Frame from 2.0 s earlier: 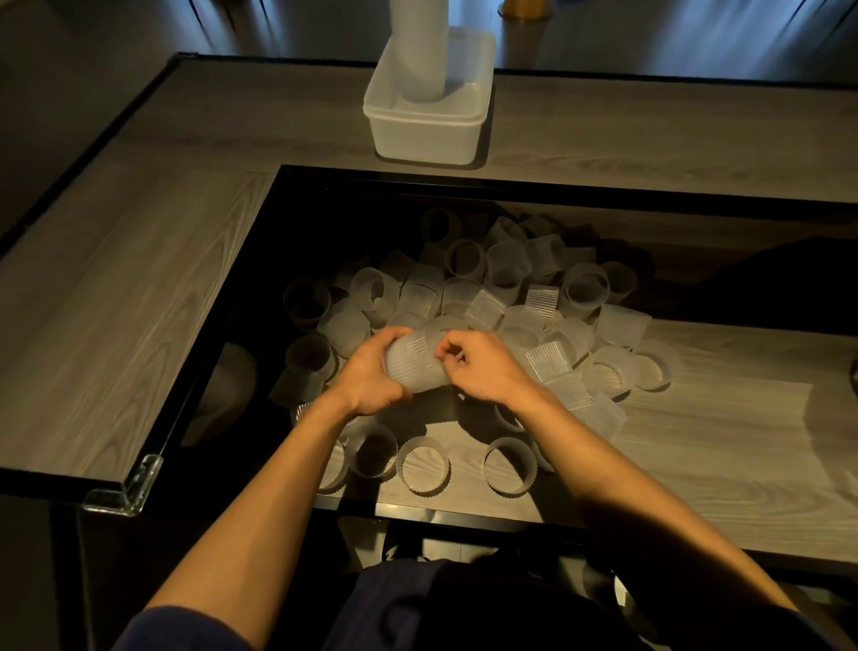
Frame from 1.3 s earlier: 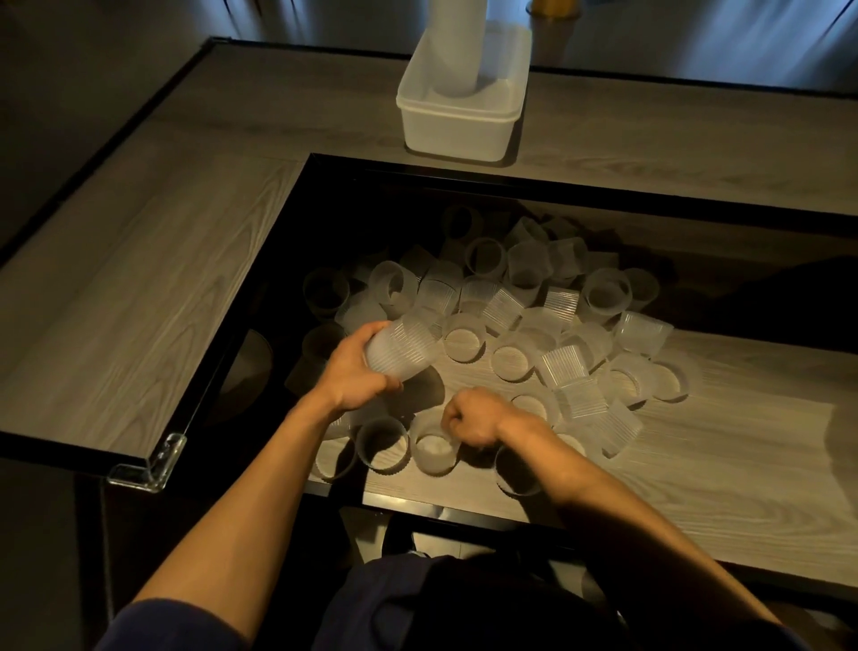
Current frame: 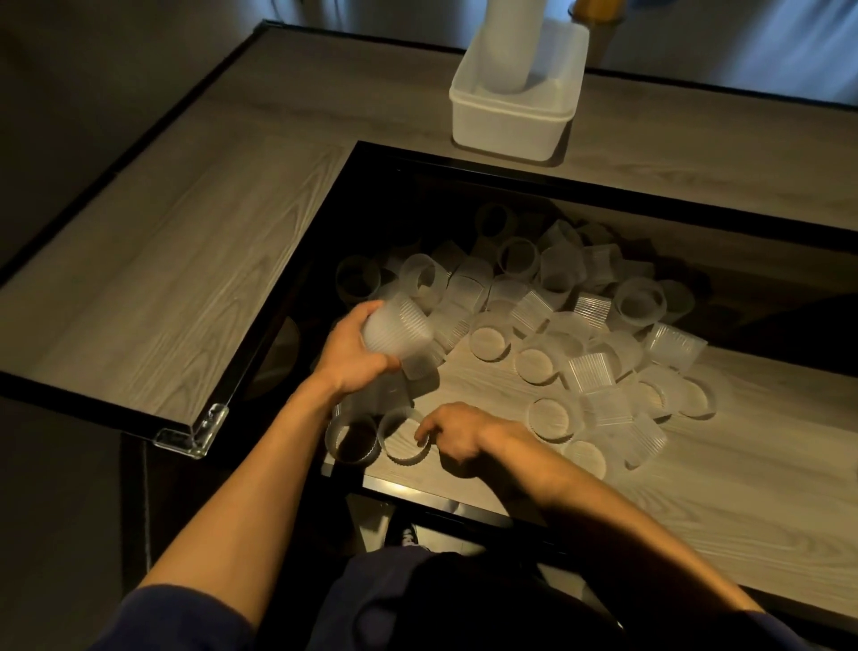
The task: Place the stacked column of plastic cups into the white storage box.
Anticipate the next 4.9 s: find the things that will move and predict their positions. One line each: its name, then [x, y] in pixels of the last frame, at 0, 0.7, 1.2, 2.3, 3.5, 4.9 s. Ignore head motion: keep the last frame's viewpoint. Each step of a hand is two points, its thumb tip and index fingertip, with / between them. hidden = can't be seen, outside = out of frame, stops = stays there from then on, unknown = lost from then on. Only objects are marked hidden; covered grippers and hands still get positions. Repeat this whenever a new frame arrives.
stack of ribbed plastic cups: [397, 330] [454, 338] [515, 357] [517, 398] [503, 371] [533, 398]
translucent plastic cup: [405, 435] [489, 331] hidden hidden hidden hidden
translucent plastic cup: [541, 472] [541, 472] [541, 472] [553, 401] hidden hidden
translucent plastic cup: [551, 417] [551, 417] [551, 417] hidden [556, 363] hidden
left hand: [399, 364]/[384, 303] [438, 373]/[446, 310] [500, 388]/[507, 325] [488, 424]/[516, 367] [485, 402]/[494, 342] [512, 424]/[521, 370]
right hand: [442, 438]/[416, 436] [510, 332]/[498, 336] [559, 379]/[548, 376] [568, 385]/[546, 386] [578, 364]/[571, 359] [579, 477]/[567, 475]

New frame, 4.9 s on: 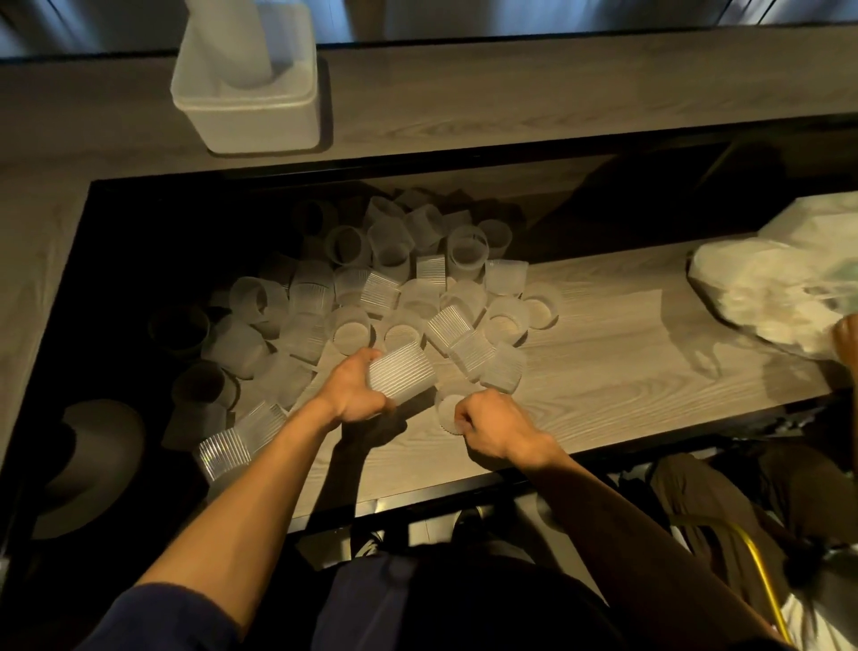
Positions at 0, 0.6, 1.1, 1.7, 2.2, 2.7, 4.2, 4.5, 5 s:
stack of ribbed plastic cups: [401, 375] [413, 365] [412, 359] [413, 362] [424, 375] [426, 376] [404, 373] [395, 371] [359, 365]
translucent plastic cup: [456, 413] [435, 350] hidden hidden hidden hidden hidden hidden hidden
translucent plastic cup: [504, 368] [504, 360] [504, 355] [509, 387] [515, 369] [490, 366] hidden hidden hidden
translucent plastic cup: [471, 353] [471, 353] [471, 353] [471, 353] [471, 353] hidden [442, 347] hidden hidden
left hand: [390, 408]/[382, 354] [403, 402]/[397, 349] [404, 397]/[388, 348] [402, 398]/[395, 341] [409, 413]/[413, 355] [411, 415]/[412, 357] [381, 417]/[386, 358] [372, 415]/[377, 352] [351, 410]/[340, 349]
right hand: [467, 425]/[458, 428] [449, 345]/[438, 341] [494, 375]/[505, 343] [496, 391]/[521, 373] [501, 360]/[528, 359] [479, 354]/[492, 348] [444, 347]/[444, 361] [419, 335]/[415, 349] [437, 319]/[430, 311]

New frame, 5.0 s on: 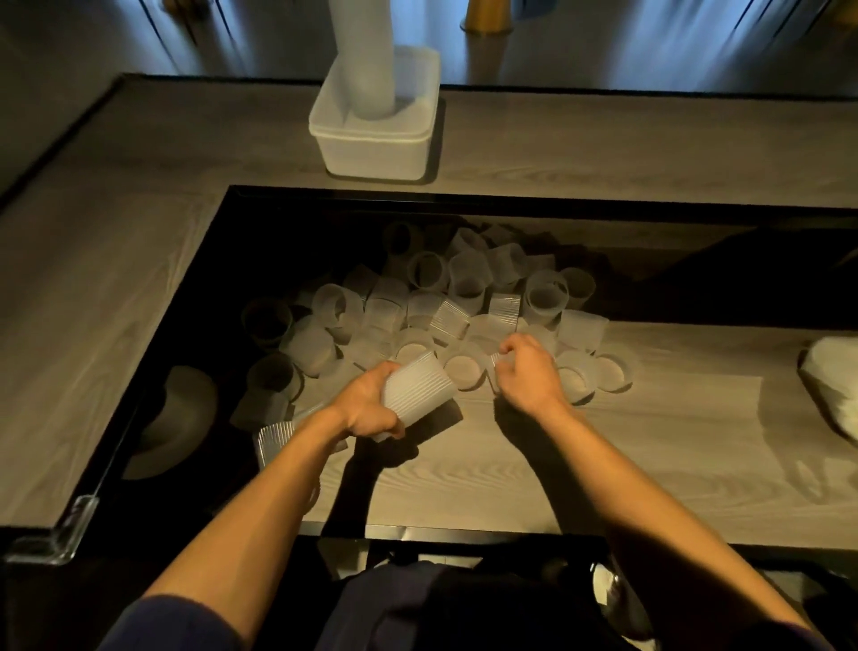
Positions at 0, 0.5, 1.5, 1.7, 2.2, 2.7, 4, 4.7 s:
stack of ribbed plastic cups: [417, 389] [409, 395] [404, 353] [411, 370] [418, 400] [419, 423] [414, 406] [410, 417]
translucent plastic cup: [503, 369] [517, 410] hidden hidden hidden hidden hidden hidden
translucent plastic cup: hidden hidden hidden hidden [329, 414] [349, 359] [391, 373] hidden
translucent plastic cup: [276, 442] [276, 442] [276, 442] hidden hidden hidden hidden [305, 444]
left hand: [401, 431]/[403, 370] [396, 439]/[393, 376] [410, 405]/[387, 341] [372, 425]/[345, 349] [344, 436]/[327, 384] [345, 363]/[324, 350] [384, 380]/[373, 359] [318, 444]/[260, 429]
right hand: [503, 360]/[497, 350] [519, 408]/[513, 403] [387, 383]/[412, 343] [390, 390]/[413, 343] [406, 420]/[419, 372] [410, 444]/[420, 392] [397, 429]/[413, 372] [396, 444]/[411, 389]

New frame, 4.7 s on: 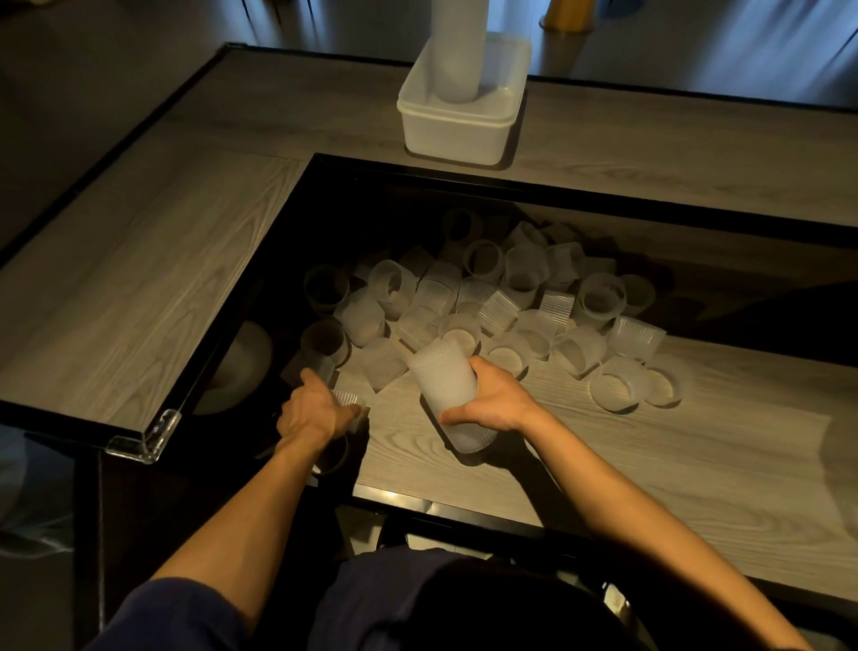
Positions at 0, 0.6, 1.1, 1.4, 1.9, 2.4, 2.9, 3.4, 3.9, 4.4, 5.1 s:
stack of ribbed plastic cups: [453, 395] [452, 407] [456, 397] [454, 392] [445, 398] [452, 410] [452, 402] [453, 397] [453, 398] [457, 395] [441, 375]
translucent plastic cup: [349, 407] [388, 355] [425, 356] hidden hidden hidden hidden hidden hidden hidden hidden
translucent plastic cup: [330, 454] [330, 454] [330, 454] [330, 454] [329, 444] [364, 401] [410, 381] hidden hidden hidden hidden
translucent plastic cup: [382, 364] [382, 364] [382, 364] [382, 364] [382, 364] [382, 364] [372, 359] [365, 355] [359, 352] [365, 315] [396, 330]
left hand: [362, 408]/[311, 385] [387, 346]/[376, 352] [421, 364]/[411, 352] [431, 372]/[423, 358] [366, 456]/[322, 401] [378, 413]/[354, 387] [423, 396]/[410, 361] [401, 357]/[385, 336] [378, 389]/[352, 348] [353, 322]/[368, 328] [395, 333]/[411, 340]
right hand: [438, 417]/[457, 369] [439, 427]/[454, 377] [444, 422]/[460, 368] [439, 417]/[457, 364] [434, 427]/[448, 373] [443, 439]/[454, 385] [454, 433]/[452, 376] [446, 426]/[454, 372] [445, 424]/[457, 376] [447, 421]/[459, 366] [433, 409]/[446, 347]

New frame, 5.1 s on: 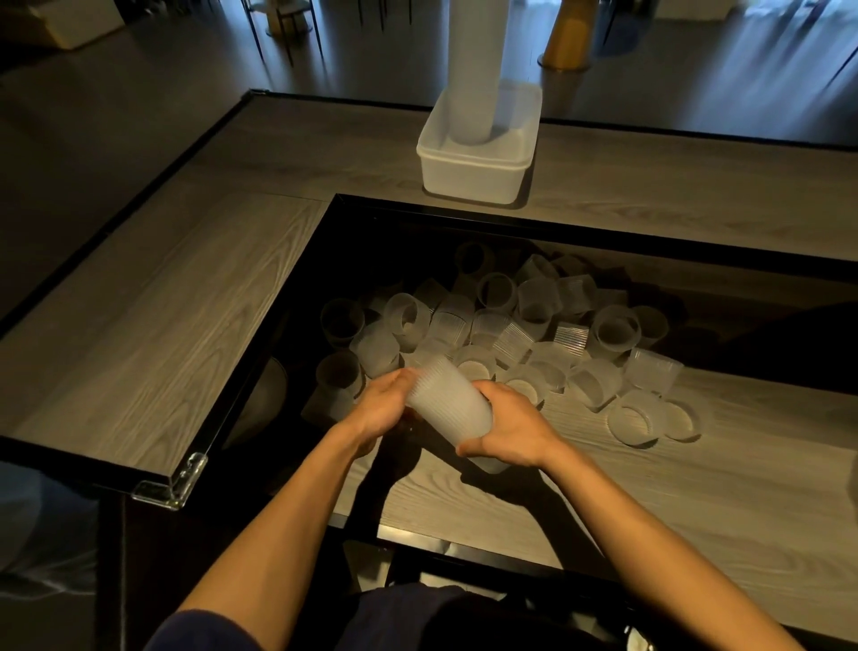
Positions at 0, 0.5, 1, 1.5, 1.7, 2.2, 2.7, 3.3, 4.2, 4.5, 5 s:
stack of ribbed plastic cups: [459, 411] [460, 424] [467, 431] [454, 429] [455, 424] [453, 419] [463, 418] [461, 414] [459, 380] [475, 378] [472, 386]
translucent plastic cup: [327, 407] [333, 403] [349, 408] [405, 399] [412, 392] hidden hidden hidden hidden hidden hidden
translucent plastic cup: [339, 375] [339, 375] [339, 375] [339, 375] [339, 375] [346, 373] [352, 371] [380, 368] [423, 340] hidden hidden
left hand: [413, 368]/[428, 375] [356, 403]/[329, 408] [364, 396]/[340, 398] [414, 390]/[405, 374] [423, 394]/[409, 370] [393, 363]/[376, 353] [378, 394]/[345, 370] [378, 355]/[378, 371] [419, 333]/[419, 328] [390, 339]/[354, 339] [392, 339]/[359, 343]
right hand: [452, 446]/[463, 382] [452, 452]/[464, 397] [461, 460]/[469, 403] [464, 469]/[462, 411] [463, 464]/[463, 406] [449, 449]/[458, 395] [457, 445]/[463, 393] [457, 443]/[463, 388] [456, 415]/[466, 358] [465, 403]/[481, 357] [466, 408]/[474, 364]

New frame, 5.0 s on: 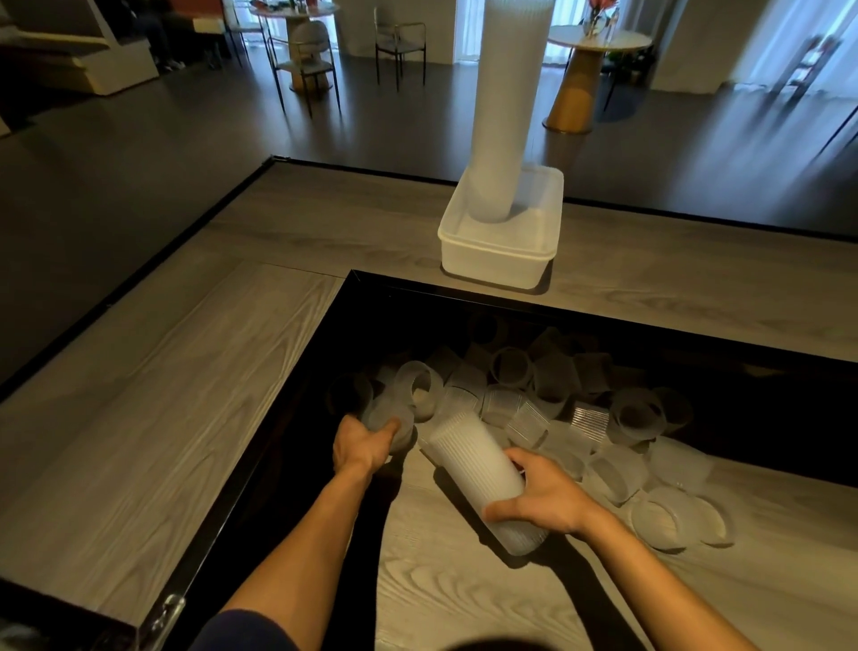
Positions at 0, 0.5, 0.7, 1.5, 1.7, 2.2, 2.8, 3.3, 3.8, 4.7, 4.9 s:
stack of ribbed plastic cups: [487, 481] [482, 488] [475, 479] [475, 475] [474, 473] [473, 475] [494, 495] [505, 515] stops
translucent plastic cup: [389, 421] [390, 408] [430, 414] [431, 425] [430, 424] hidden hidden hidden hidden hidden hidden
translucent plastic cup: hidden hidden hidden hidden hidden hidden hidden hidden hidden [535, 442] [537, 423]
left hand: [401, 419]/[365, 420] [388, 400]/[375, 410] [415, 415]/[417, 416] [418, 429]/[428, 419] [417, 427]/[422, 417] [449, 444]/[443, 414] [488, 509]/[498, 452] [495, 484]/[503, 477] [505, 431]/[514, 474] [513, 446]/[512, 420] [517, 436]/[514, 398]
right hand: [481, 510]/[489, 454] [477, 515]/[483, 461] [471, 512]/[478, 455] [477, 513]/[483, 453] [477, 512]/[482, 451] [474, 512]/[481, 448] [477, 545]/[491, 464] [502, 566]/[498, 485] [557, 509]/[554, 498] [559, 465]/[568, 431] [558, 444]/[564, 402]

